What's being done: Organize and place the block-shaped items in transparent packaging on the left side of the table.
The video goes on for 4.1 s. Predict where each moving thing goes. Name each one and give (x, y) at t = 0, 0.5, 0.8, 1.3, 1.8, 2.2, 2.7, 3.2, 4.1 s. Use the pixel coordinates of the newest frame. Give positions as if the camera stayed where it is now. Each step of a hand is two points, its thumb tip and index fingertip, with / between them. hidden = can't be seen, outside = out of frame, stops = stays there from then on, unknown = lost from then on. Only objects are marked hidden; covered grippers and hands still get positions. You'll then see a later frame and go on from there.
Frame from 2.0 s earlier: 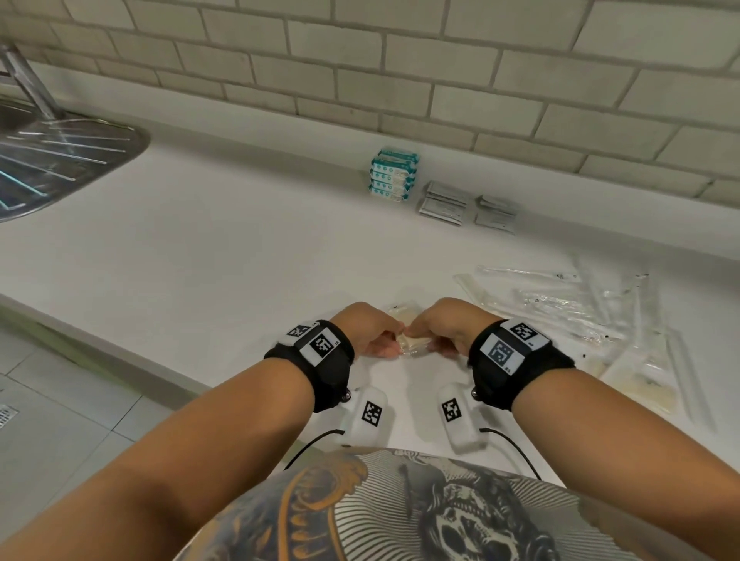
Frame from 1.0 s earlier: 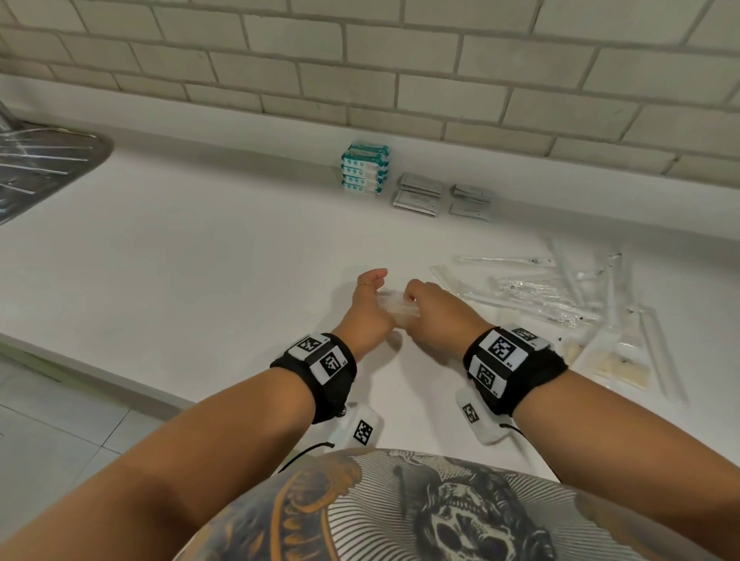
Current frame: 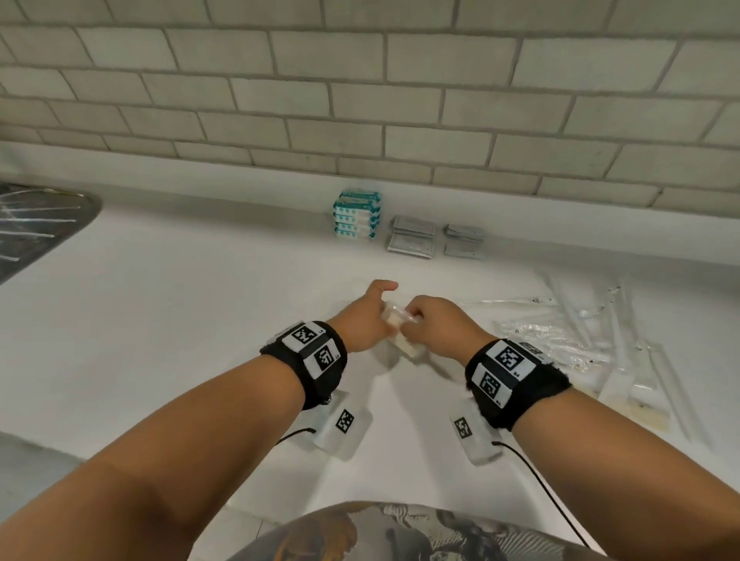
stack of beige blocks in clear wrappers: (402, 331) (398, 270) stops
beige block in clear wrapper: hidden hidden hidden hidden (642, 416) (628, 406) (611, 394) (614, 401) (680, 386)
beige block in clear wrapper: (638, 412) (638, 412) (638, 412) (638, 412) (638, 412) (638, 412) (638, 412) (643, 464) (678, 377)
beige block in clear wrapper: hidden hidden hidden hidden hidden hidden (681, 439) (681, 419) (681, 382)
left hand: (394, 328)/(393, 285) (394, 270)/(392, 265) (390, 274)/(387, 272) (421, 254)/(419, 263) (578, 378)/(583, 384) (627, 428)/(605, 401) (593, 394)/(574, 387) (603, 408)/(575, 390) (686, 364)/(667, 346)
right hand: (406, 326)/(406, 324) (399, 272)/(404, 278) (402, 278)/(405, 283) (487, 279)/(484, 283) (687, 398)/(663, 392) (648, 444)/(642, 400) (693, 460)/(701, 443) (686, 508)/(685, 468) (690, 387)/(709, 385)

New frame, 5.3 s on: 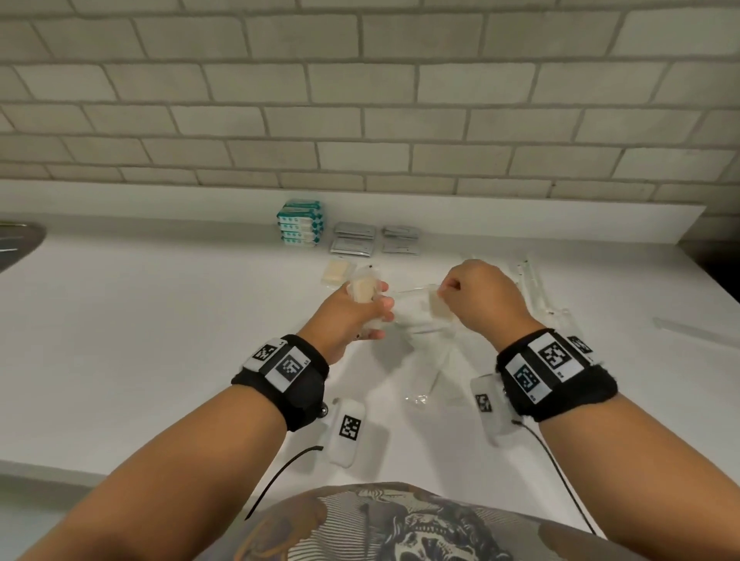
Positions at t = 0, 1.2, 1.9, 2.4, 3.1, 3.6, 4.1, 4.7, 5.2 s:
beige block in clear wrapper: (365, 289) (284, 314) (295, 315) (283, 332) (297, 319) (300, 340) (319, 306) (341, 333) (360, 366)
beige block in clear wrapper: (437, 303) (351, 401) (351, 401) (351, 401) hidden hidden hidden hidden hidden
beige block in clear wrapper: (365, 289) (311, 326) (355, 316) (341, 367) (350, 398) hidden hidden hidden hidden
beige block in clear wrapper: (365, 289) (279, 316) (289, 317) (302, 334) (320, 328) (351, 398) stops
left hand: (392, 299)/(388, 286) (312, 316)/(314, 314) (319, 327)/(316, 311) (304, 337)/(311, 323) (324, 332)/(315, 320) (304, 327)/(323, 318) (299, 291)/(336, 332) (336, 333)/(333, 322) (326, 341)/(330, 343)
right hand: (447, 289)/(446, 305) (331, 319)/(329, 322) (364, 314)/(364, 323) (328, 329)/(333, 335) (333, 309)/(336, 310) (356, 370)/(367, 363) (338, 304)/(339, 307) (340, 322)/(345, 318) (362, 337)/(367, 342)

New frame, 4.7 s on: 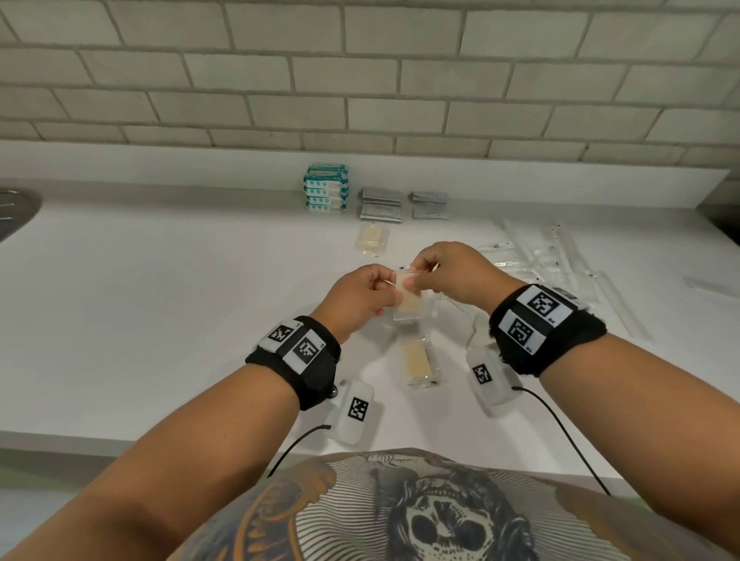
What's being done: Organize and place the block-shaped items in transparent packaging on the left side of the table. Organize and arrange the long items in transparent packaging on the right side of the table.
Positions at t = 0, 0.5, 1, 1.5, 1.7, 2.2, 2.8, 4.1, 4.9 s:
beige block in clear wrapper: (408, 294) (425, 327) (424, 359) (410, 326) (413, 333) (421, 316) (427, 207) hidden (419, 240)
toothbrush in long clear wrapper: (469, 251) (469, 251) (469, 251) (469, 251) (469, 251) (469, 251) hidden hidden (513, 247)
toothbrush in long clear wrapper: hidden hidden (518, 245) (518, 245) (518, 245) (518, 245) hidden hidden (638, 180)
left hand: (400, 295)/(398, 284) (385, 304)/(389, 306) (413, 351)/(404, 350) (408, 338)/(404, 294) (411, 348)/(413, 304) (420, 322)/(419, 291) (424, 226)/(428, 223) (462, 237)/(460, 234) (491, 263)/(484, 264)
right hand: (404, 284)/(409, 279) (424, 299)/(428, 304) (418, 358)/(432, 361) (421, 341)/(420, 322) (421, 345)/(417, 321) (426, 323)/(429, 315) (431, 215)/(437, 218) (520, 245)/(515, 254) (639, 205)/(636, 206)

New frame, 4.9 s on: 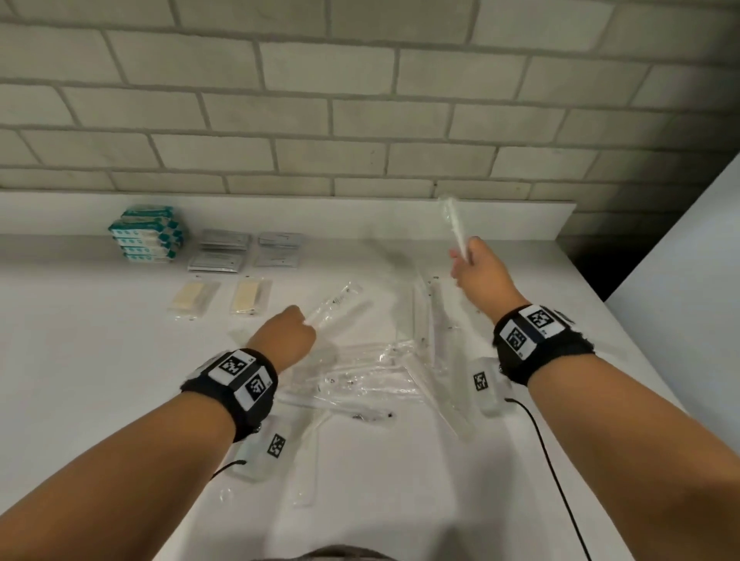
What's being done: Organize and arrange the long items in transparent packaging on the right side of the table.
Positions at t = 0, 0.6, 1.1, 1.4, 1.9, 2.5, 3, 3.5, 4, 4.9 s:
toothbrush in long clear wrapper: (330, 308) (370, 342) (345, 305) (330, 286) (350, 274) (337, 277) (321, 269) (324, 273) (331, 267) (319, 257)
toothbrush in long clear wrapper: (364, 350) (379, 346) (354, 308) (338, 289) (356, 278) (358, 278) (354, 272) (358, 272) (359, 272) (330, 258)
toothbrush in long clear wrapper: (456, 229) (436, 292) (426, 282) (366, 267) (415, 268) (425, 273) stops
toothbrush in long clear wrapper: (437, 318) (433, 309) (425, 291) (369, 271) (417, 269) (431, 268) stops
left hand: (305, 328)/(302, 327) (351, 360)/(339, 348) (343, 327)/(340, 330) (334, 313)/(329, 317) (350, 290)/(339, 286) (328, 315)/(312, 304) (333, 313)/(326, 282) (308, 300)/(304, 300) (333, 306)/(342, 285) (326, 302)/(327, 275)
right hand: (455, 258)/(452, 259) (457, 325)/(456, 321) (437, 313)/(449, 319) (380, 293)/(381, 296) (427, 287)/(435, 284) (358, 306)/(365, 306) (377, 288)/(375, 291) (360, 295)/(372, 281) (365, 302)/(376, 296) (338, 285)/(330, 267)

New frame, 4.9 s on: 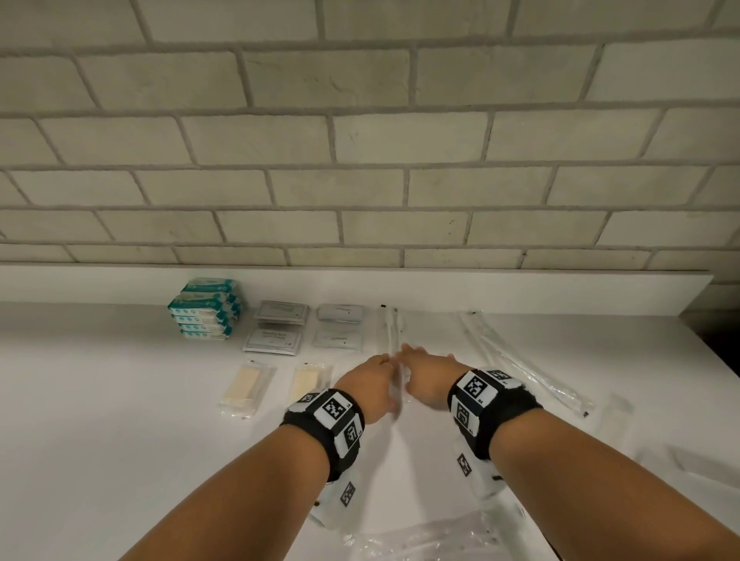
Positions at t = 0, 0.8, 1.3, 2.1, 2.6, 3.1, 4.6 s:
toothbrush in long clear wrapper: (509, 359) (448, 347) (432, 364) (415, 347) stops
toothbrush in long clear wrapper: (532, 368) (532, 368) (532, 368) (507, 333) (455, 357) (456, 342) (430, 340)
toothbrush in long clear wrapper: hidden hidden hidden hidden (502, 331) (502, 331) (454, 355)
left hand: (397, 400)/(396, 362) (413, 394)/(413, 359) (409, 398)/(412, 360) (430, 407)/(430, 362) (429, 407)/(429, 362) (429, 409)/(430, 363) (440, 403)/(445, 366)
right hand: (412, 382)/(400, 355) (466, 332)/(447, 325) (457, 393)/(457, 372) (530, 340)/(532, 345) (488, 353)/(457, 334) (461, 372)/(470, 357) (469, 362)/(467, 354)

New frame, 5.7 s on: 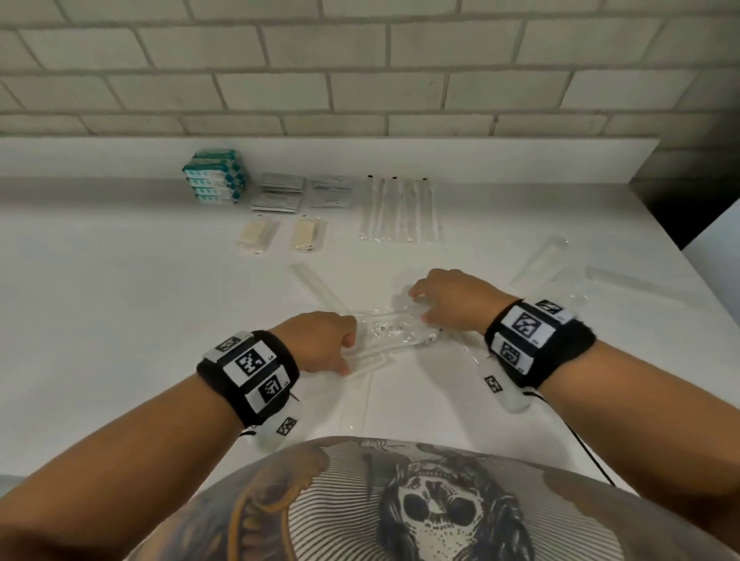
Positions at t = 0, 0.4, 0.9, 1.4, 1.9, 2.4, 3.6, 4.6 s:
toothbrush in long clear wrapper: (387, 338) (394, 337) (435, 326) (463, 230) (453, 188) (459, 199) (450, 210) (455, 199)
toothbrush in long clear wrapper: (393, 318) (411, 303) (522, 259) (520, 211) (500, 216) (481, 216) (469, 194) (479, 197)
left hand: (351, 368)/(348, 346) (337, 338)/(336, 335) (402, 330)/(394, 322) (458, 251)/(456, 264) (458, 203)/(454, 212) (448, 219)/(452, 214) (429, 229)/(440, 209) (426, 231)/(438, 209)
right hand: (428, 313)/(412, 296) (436, 278)/(432, 281) (516, 288)/(531, 295) (501, 237)/(503, 219) (494, 199)/(511, 181) (465, 205)/(471, 206) (463, 209)/(473, 223) (457, 231)/(452, 233)

